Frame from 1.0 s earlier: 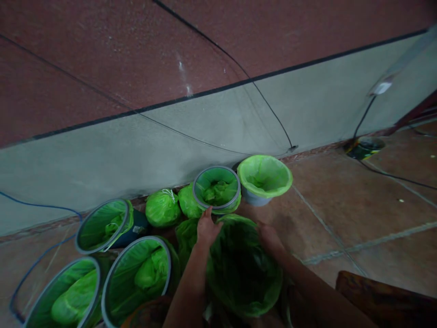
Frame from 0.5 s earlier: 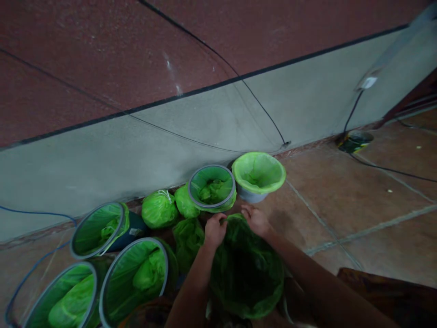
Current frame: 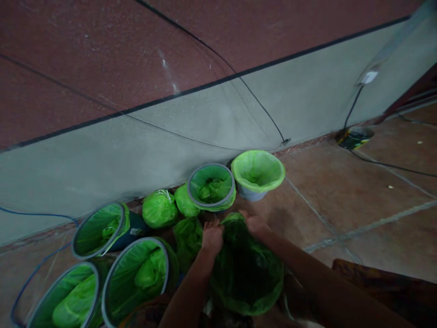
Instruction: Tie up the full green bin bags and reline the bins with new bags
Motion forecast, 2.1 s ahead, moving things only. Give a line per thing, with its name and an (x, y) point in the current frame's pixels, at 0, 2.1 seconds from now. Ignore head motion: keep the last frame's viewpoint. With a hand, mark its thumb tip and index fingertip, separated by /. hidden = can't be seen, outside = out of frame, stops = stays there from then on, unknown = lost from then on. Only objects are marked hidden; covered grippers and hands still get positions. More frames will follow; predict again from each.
left hand: (220, 234)/(225, 235) (224, 222)/(223, 221)
right hand: (243, 224)/(239, 214) (249, 220)/(250, 220)

